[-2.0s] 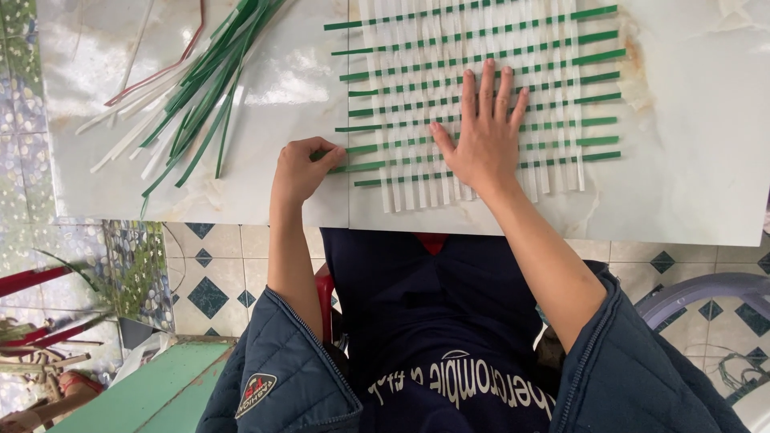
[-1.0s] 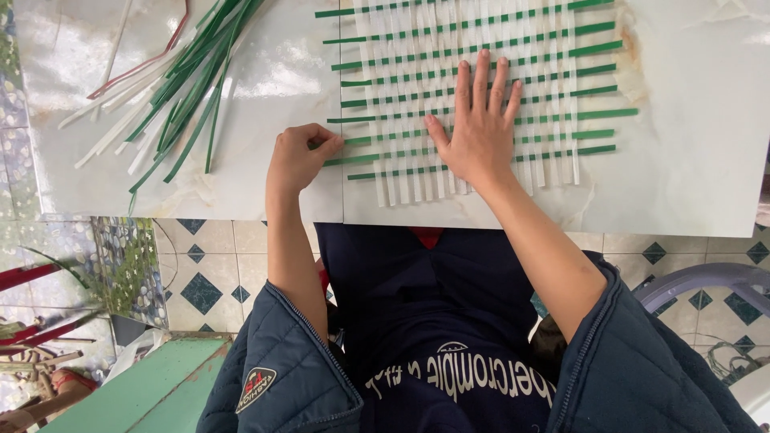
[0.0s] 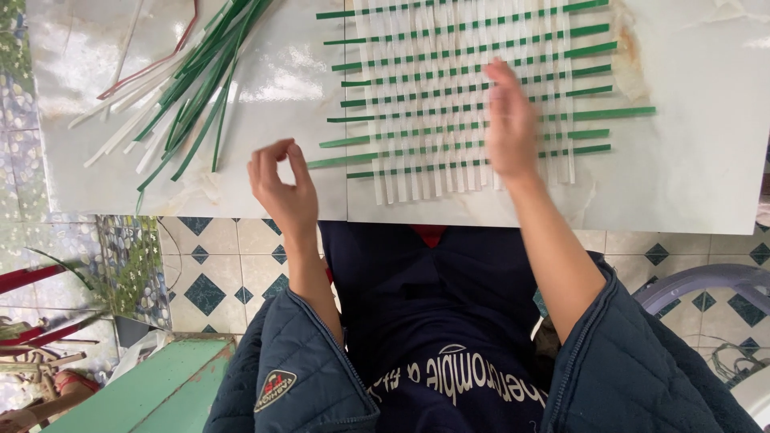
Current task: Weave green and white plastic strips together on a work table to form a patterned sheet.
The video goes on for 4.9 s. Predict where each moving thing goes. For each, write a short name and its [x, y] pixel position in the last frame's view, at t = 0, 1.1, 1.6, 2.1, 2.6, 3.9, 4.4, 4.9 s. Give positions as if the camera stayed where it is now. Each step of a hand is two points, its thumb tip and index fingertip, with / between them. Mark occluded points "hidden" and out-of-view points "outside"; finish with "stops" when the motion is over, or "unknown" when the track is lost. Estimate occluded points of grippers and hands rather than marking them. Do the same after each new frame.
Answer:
left hand: [292, 146]/[294, 142] [491, 167]/[466, 119] [492, 169]/[468, 120] [492, 167]/[469, 119] [488, 166]/[468, 121] [550, 179]/[517, 112] stops
right hand: [495, 86]/[482, 67] [635, 121]/[642, 117] [624, 116]/[633, 114] [623, 115]/[629, 117] [624, 147]/[618, 155] [592, 158]/[593, 168] [603, 156]/[607, 168] [622, 155]/[624, 173]

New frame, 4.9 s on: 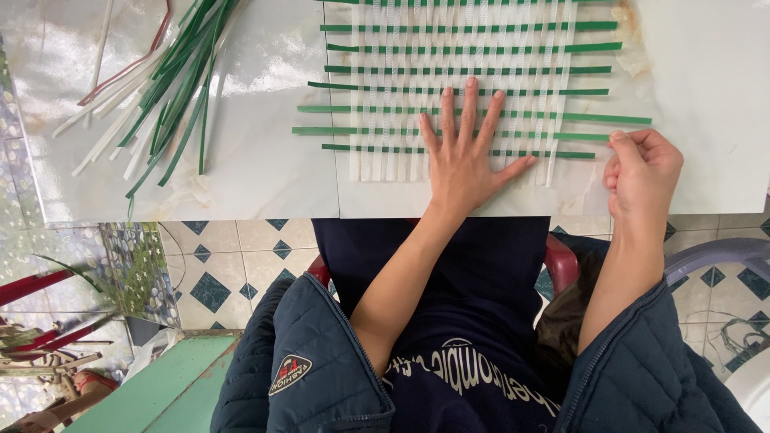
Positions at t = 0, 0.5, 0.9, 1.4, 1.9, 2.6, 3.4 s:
left hand: [538, 161]/[500, 92] [538, 160]/[500, 91] [538, 161]/[500, 92] [539, 160]/[500, 91] [539, 162]/[498, 91] [409, 161]/[418, 113] [408, 154]/[415, 115]
right hand: [615, 131]/[617, 150] [631, 135]/[619, 149] [685, 135]/[657, 154] [653, 147]/[643, 156] [577, 154]/[581, 158] [474, 155]/[465, 100] [468, 127]/[470, 90]

